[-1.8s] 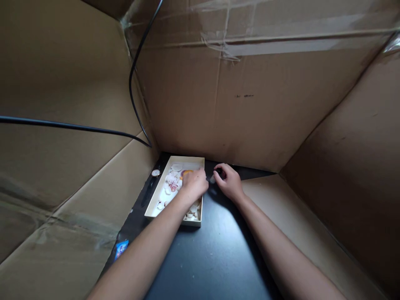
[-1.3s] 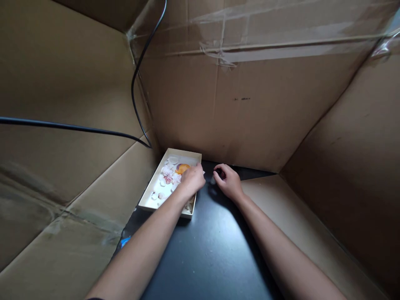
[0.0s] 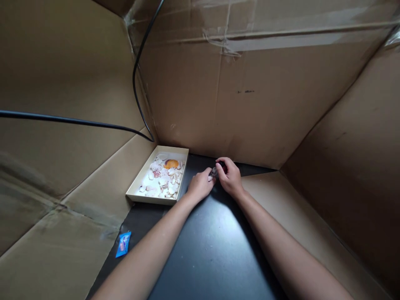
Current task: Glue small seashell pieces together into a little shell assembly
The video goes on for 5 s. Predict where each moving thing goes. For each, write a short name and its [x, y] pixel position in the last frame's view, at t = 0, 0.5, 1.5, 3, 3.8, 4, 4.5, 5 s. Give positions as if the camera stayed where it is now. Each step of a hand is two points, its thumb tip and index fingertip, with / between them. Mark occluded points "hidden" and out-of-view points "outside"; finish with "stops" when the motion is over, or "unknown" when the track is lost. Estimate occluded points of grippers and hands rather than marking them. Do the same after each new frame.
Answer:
black glue cap with brush: [221, 165] [230, 164] [224, 184] stops
small white seashell: [210, 178] [210, 179] [209, 187] stops
left hand: [214, 177]/[213, 175] [215, 179]/[211, 172] [211, 191]/[213, 181] stops
right hand: [218, 164]/[215, 162] [231, 161]/[228, 159] [223, 186]/[221, 180] [222, 189]/[224, 183] stops

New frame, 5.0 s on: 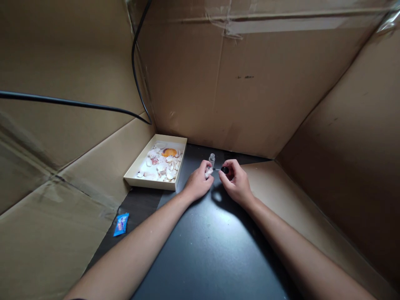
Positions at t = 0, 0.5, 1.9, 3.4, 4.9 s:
left hand: [210, 176]/[212, 169] [210, 176]/[212, 169] [211, 178]/[212, 170] [213, 179]/[212, 180] [213, 174]/[212, 176]

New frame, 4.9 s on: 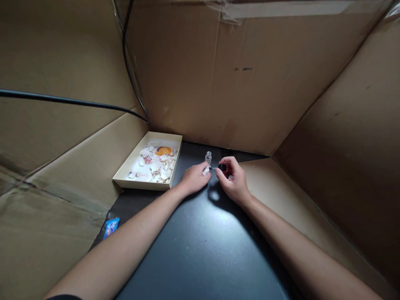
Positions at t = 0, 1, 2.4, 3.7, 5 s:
left hand: [210, 173]/[209, 175] [210, 173]/[209, 175] [213, 173]/[209, 178] [209, 172]/[210, 164] [212, 173]/[215, 167]

